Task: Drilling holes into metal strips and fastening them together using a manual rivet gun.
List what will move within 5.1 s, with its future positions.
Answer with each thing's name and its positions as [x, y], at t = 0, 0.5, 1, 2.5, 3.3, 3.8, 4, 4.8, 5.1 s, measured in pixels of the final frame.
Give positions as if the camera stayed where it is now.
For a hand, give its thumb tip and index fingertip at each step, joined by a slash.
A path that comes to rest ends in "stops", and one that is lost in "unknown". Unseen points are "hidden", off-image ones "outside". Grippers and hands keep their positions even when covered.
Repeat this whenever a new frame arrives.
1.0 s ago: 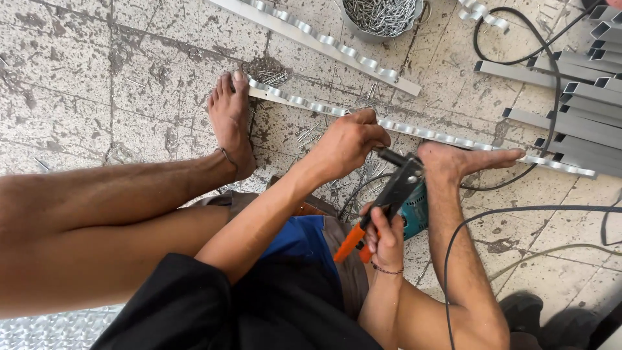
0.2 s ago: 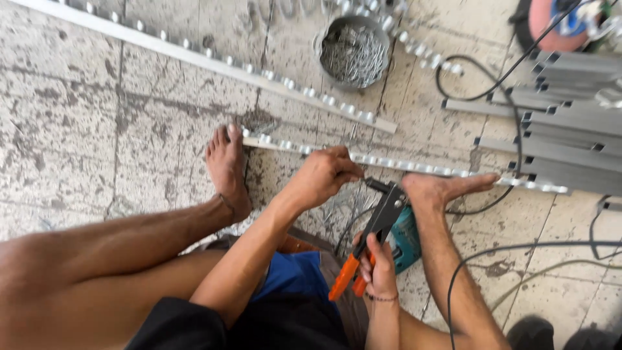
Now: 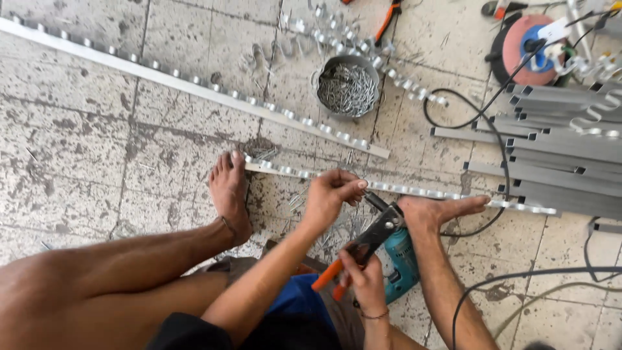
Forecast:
rivet gun with orange handles: [367, 243] [372, 210] [382, 232] [343, 222] [340, 210] [342, 207] [342, 208] [338, 203] [347, 213]
metal bar with wavy strip: [400, 190] [400, 190] [407, 196] [417, 193] [421, 195] [426, 193] [425, 191] [411, 190] [411, 190]
small silver rivet: [363, 192] [371, 187] [378, 183] hidden hidden hidden hidden hidden hidden
left hand: [361, 186]/[359, 185] [365, 160]/[365, 153] [282, 179]/[291, 169] [329, 182]/[329, 176] [329, 182]/[331, 176] [328, 187]/[335, 172] [318, 190]/[330, 172] [356, 191]/[337, 193] [350, 171]/[347, 184]
right hand: [345, 255]/[343, 251] [485, 210]/[475, 213] [367, 240]/[355, 236] [337, 223]/[330, 229] [331, 214]/[335, 229] [447, 178]/[451, 191] [426, 179]/[429, 192] [334, 218]/[335, 230] [343, 230]/[352, 238]

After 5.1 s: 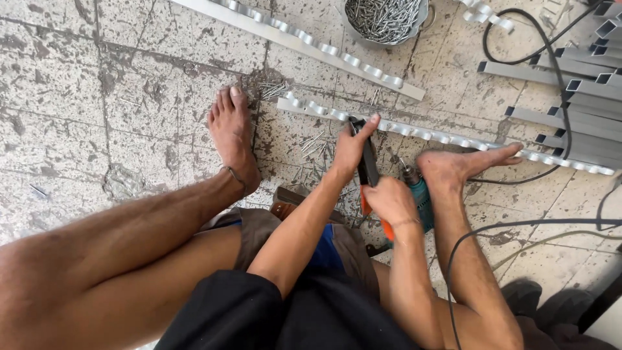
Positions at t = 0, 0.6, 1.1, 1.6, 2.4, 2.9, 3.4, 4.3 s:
left hand: [378, 118]/[369, 132] [379, 123]/[368, 139] [380, 120]/[371, 136] [382, 118]/[361, 131] [389, 114]/[370, 126] [376, 125]/[356, 132] [378, 126]/[369, 141] [383, 174]/[363, 179]
right hand: [364, 187]/[373, 195] [359, 196]/[359, 202] [355, 189]/[361, 197] [357, 197]/[363, 199] [360, 188]/[362, 194] [358, 205]/[364, 207] [352, 192]/[353, 204] [357, 189]/[357, 194]

